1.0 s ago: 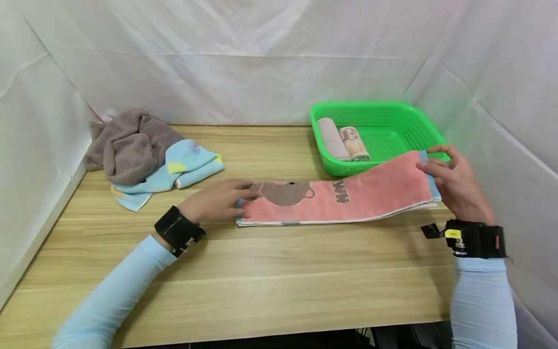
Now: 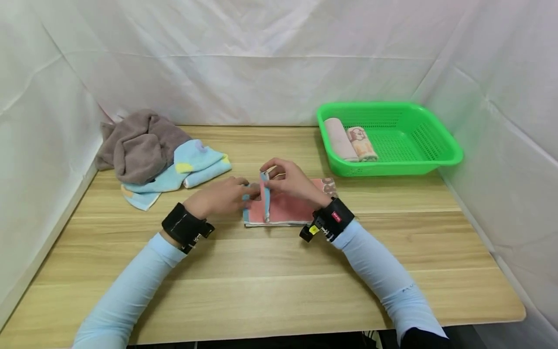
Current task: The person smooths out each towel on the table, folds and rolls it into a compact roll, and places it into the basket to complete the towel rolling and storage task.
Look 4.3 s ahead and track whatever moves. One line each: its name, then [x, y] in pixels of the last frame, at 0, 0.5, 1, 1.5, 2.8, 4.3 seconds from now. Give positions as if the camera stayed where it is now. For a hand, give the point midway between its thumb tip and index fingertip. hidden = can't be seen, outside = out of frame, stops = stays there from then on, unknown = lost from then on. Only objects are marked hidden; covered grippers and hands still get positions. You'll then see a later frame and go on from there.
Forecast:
pink towel with brown bear print: [288, 207] [285, 207] [287, 198] [282, 178] [281, 169] [284, 172]
left hand: [253, 199] [259, 204] [252, 203] [265, 195] [274, 188] [274, 197]
right hand: [262, 178] [271, 191] [290, 194] [290, 185] [293, 198] [292, 202]

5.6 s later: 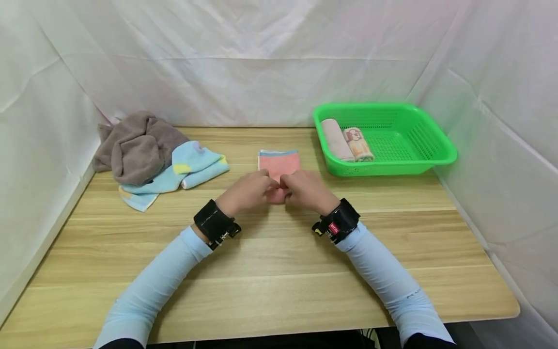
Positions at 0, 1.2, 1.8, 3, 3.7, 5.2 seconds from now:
pink towel with brown bear print: [278, 174] [278, 176] [277, 180] [277, 190] [282, 194] [389, 111]
left hand: [274, 193] [271, 189] [273, 187] [276, 189] [276, 183] [280, 165]
right hand: [288, 196] [287, 189] [288, 188] [285, 191] [283, 186] [382, 111]

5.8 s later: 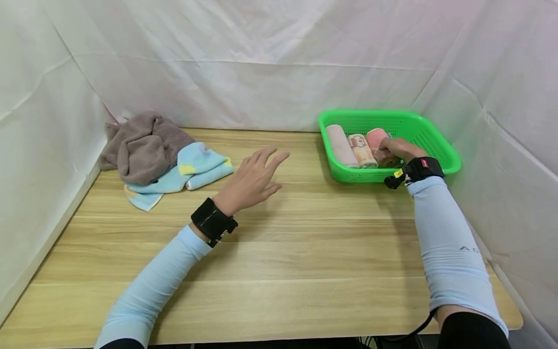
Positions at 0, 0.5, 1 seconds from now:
right hand: [387, 150] [385, 155] [369, 131]

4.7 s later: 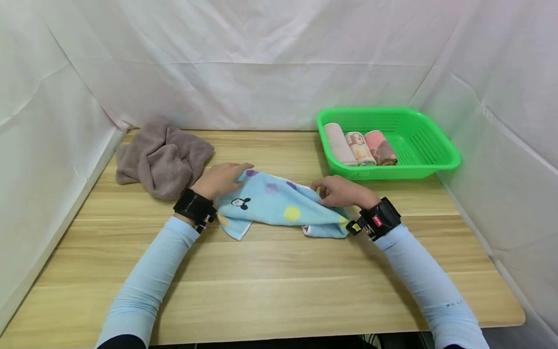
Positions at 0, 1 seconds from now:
light blue polka-dot towel: [277, 204] [293, 183]
left hand: [247, 175] [201, 137]
right hand: [316, 200] [344, 189]

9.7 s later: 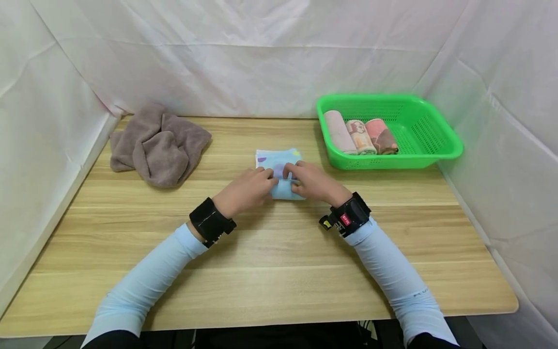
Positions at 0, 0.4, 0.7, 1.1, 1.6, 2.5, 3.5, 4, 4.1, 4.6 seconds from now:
light blue polka-dot towel: [280, 175] [275, 176] [276, 176] [277, 178] [273, 180] [276, 187] [279, 184] [286, 188] [286, 187] [295, 162]
left hand: [272, 190] [265, 183] [265, 183] [267, 185] [264, 181] [271, 186] [268, 171] [273, 167] [273, 168] [278, 161]
right hand: [288, 183] [286, 189] [288, 189] [286, 184] [284, 187] [281, 187] [283, 168] [279, 181] [279, 182] [296, 160]

